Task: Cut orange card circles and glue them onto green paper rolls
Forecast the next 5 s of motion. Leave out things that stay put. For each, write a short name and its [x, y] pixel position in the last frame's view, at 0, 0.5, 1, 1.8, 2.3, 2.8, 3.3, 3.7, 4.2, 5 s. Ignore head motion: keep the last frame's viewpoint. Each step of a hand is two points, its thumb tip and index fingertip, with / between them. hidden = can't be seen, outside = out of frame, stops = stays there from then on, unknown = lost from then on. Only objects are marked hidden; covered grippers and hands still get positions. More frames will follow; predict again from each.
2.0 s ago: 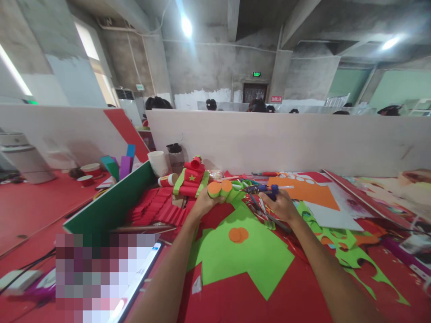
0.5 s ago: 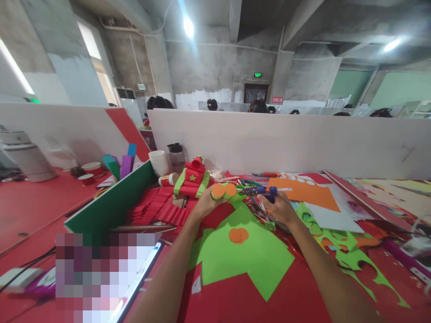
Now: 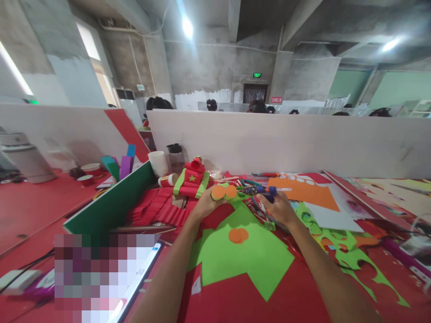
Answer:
blue hot glue gun: [267, 192] [267, 192] [268, 192] [270, 190] [274, 188] [276, 188] [273, 188] [271, 189] [269, 190] [280, 185]
right hand: [259, 196]/[262, 203] [259, 195]/[262, 202] [259, 196]/[259, 200] [260, 193]/[262, 199] [265, 191]/[265, 195] [267, 192]/[271, 200] [265, 191]/[268, 199] [263, 192]/[265, 198] [261, 194]/[266, 202] [274, 201]/[277, 200]

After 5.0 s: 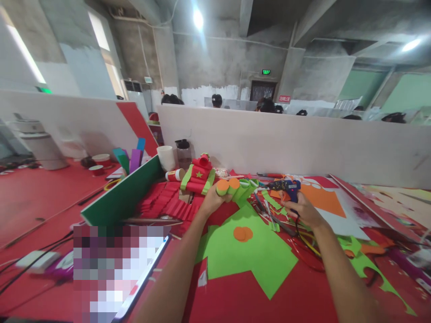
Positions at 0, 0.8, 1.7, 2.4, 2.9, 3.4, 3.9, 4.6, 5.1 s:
blue hot glue gun: [289, 188] [269, 209] [273, 215] stops
orange card circle: [240, 233] [240, 233] [240, 232] [247, 234] [251, 223] [253, 186] [248, 187] stops
right hand: [281, 203]/[283, 202] [268, 216]/[274, 211] [240, 240]/[243, 233] [249, 231]/[247, 234] [252, 224]/[251, 224] [254, 183]/[254, 183] [247, 183]/[249, 183] [247, 183]/[251, 183] [250, 197]/[241, 176]

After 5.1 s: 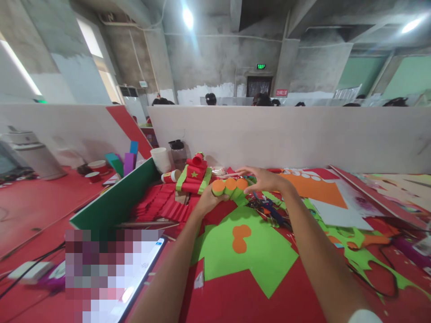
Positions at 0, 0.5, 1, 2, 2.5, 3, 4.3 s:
right hand: [245, 194]/[235, 173] [245, 195]/[235, 182] [244, 196]/[237, 184] [241, 185]/[235, 183] [241, 185]/[237, 184] [239, 184]/[239, 186] [244, 190]/[237, 182]

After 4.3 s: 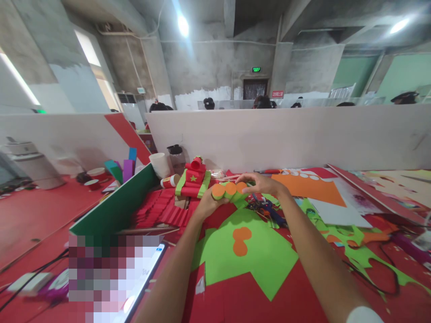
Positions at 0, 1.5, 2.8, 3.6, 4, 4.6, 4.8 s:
orange card circle: [241, 187] [241, 187] hidden [232, 173] stops
right hand: [242, 192]/[235, 184] [250, 171]/[248, 177] [243, 184]/[236, 176] [239, 179]/[239, 172] [229, 179]/[231, 177] [233, 174]/[232, 176] [238, 167]/[237, 171]

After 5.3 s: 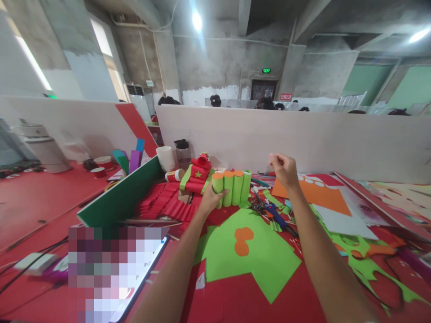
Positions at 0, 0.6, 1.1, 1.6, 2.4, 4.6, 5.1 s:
orange card circle: [238, 173] [238, 173] [241, 177] [244, 185] [244, 187] [241, 184] [239, 180]
left hand: [231, 191]/[224, 179] [230, 190]/[223, 180] [230, 192]/[224, 183] [232, 196]/[227, 187] [231, 197]/[228, 188] [229, 196]/[224, 181] [228, 194]/[223, 187]
right hand: [269, 156]/[268, 166] [269, 175]/[273, 181] [270, 187]/[262, 183] [263, 185]/[261, 182] [241, 183]/[239, 184] [264, 182]/[262, 180] [252, 196]/[246, 179]

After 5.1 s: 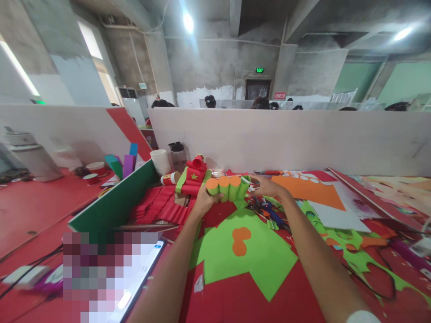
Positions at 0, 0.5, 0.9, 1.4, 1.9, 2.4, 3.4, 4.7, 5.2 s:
blue hot glue gun: [270, 211] [270, 211] [270, 211] [270, 211] [270, 211] [270, 211] [272, 204] hidden [268, 197]
orange card circle: [235, 180] [237, 186] [236, 187] [237, 190] [237, 188] [237, 185] [232, 183] [231, 175] [230, 173]
left hand: [224, 195]/[219, 188] [223, 194]/[220, 183] [224, 193]/[221, 183] [224, 194]/[221, 185] [224, 193]/[221, 184] [224, 191]/[219, 180] [221, 190]/[216, 184] [220, 187]/[211, 179] [217, 187]/[206, 175]
right hand: [249, 196]/[242, 180] [245, 195]/[241, 184] [240, 198]/[234, 181] [234, 186]/[230, 185] [240, 182]/[234, 181] [242, 191]/[238, 180] [273, 208]/[274, 206] unknown

